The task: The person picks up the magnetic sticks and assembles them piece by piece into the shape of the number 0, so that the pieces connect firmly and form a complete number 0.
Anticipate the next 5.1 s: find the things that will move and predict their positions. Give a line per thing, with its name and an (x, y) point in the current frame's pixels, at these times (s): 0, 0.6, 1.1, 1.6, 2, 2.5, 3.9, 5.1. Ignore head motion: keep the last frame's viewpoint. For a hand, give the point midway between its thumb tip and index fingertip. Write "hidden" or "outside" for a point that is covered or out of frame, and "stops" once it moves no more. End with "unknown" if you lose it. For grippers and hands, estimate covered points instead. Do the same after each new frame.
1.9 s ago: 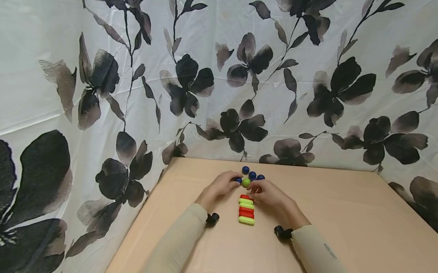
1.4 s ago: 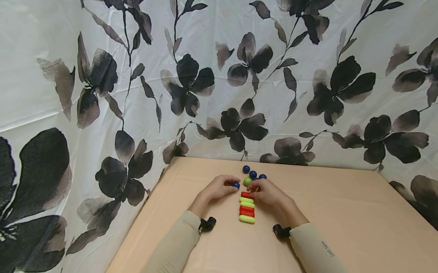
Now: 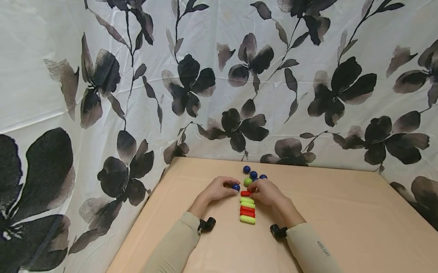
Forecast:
green magnetic ball: (248, 182) (248, 182) (248, 182) (248, 182) (248, 182) (254, 177) (258, 189) hidden
right hand: (248, 196) (247, 192) (250, 181) (246, 183) (245, 184) (251, 179) (256, 191) (248, 198)

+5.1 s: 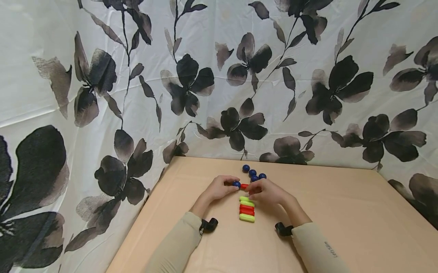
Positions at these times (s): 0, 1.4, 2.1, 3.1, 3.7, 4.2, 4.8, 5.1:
yellow-green magnetic stick: (246, 199) (262, 200) (260, 197) stops
right hand: (247, 196) (257, 202) (257, 201) (255, 200) (257, 191) stops

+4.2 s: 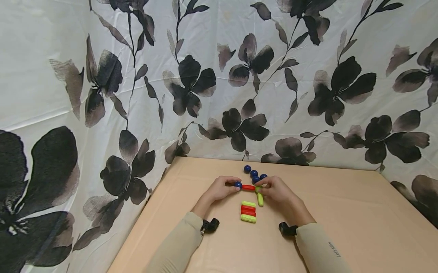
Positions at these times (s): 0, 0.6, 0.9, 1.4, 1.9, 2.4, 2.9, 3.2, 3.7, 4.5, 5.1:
yellow-green magnetic stick: (248, 204) (248, 204) (248, 204) (248, 204) (251, 204) (251, 204) (250, 201) (249, 195) (245, 192) (240, 195) (239, 193)
left hand: (239, 185) (240, 185) (238, 181) (246, 190) (251, 206) (250, 207) (250, 202) (249, 195) (249, 197) (244, 201) (243, 199)

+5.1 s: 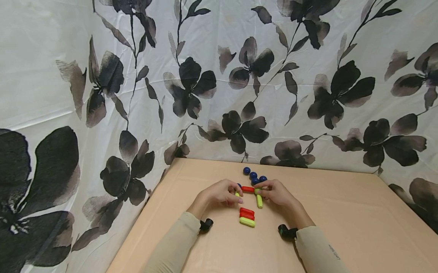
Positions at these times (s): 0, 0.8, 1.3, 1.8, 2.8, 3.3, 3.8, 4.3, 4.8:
left hand: (241, 201) (240, 201) (240, 196) (240, 187) stops
right hand: (255, 192) (254, 192) (254, 192) (254, 192) (260, 177) (260, 181) (262, 182) (263, 182) (263, 177)

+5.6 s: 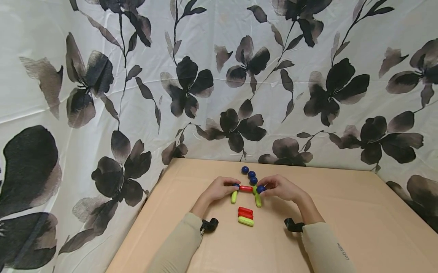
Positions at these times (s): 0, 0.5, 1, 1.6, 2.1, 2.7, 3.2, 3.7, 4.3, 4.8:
blue magnetic ball: (261, 189) (258, 202) (258, 209) (259, 208) stops
left hand: (238, 186) (238, 186) (238, 186) (238, 186) (238, 186) (239, 186) (241, 184) (253, 178) stops
right hand: (258, 192) (255, 205) (256, 213) (258, 212) (256, 190) stops

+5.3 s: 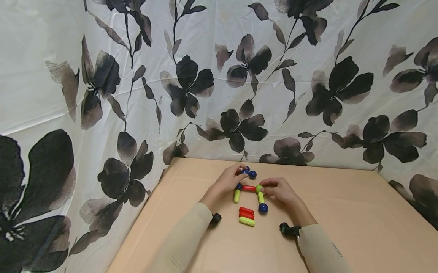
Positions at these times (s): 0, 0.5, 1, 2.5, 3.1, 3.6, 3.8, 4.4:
blue magnetic ball: (243, 171) (235, 185) (235, 200) (236, 204) stops
red magnetic stick: (246, 210) (246, 210) (246, 210) (246, 210) (245, 212) (244, 213) (244, 213) (233, 216)
left hand: (246, 173) (237, 188) (236, 203) (240, 209) (239, 210) (236, 209) stops

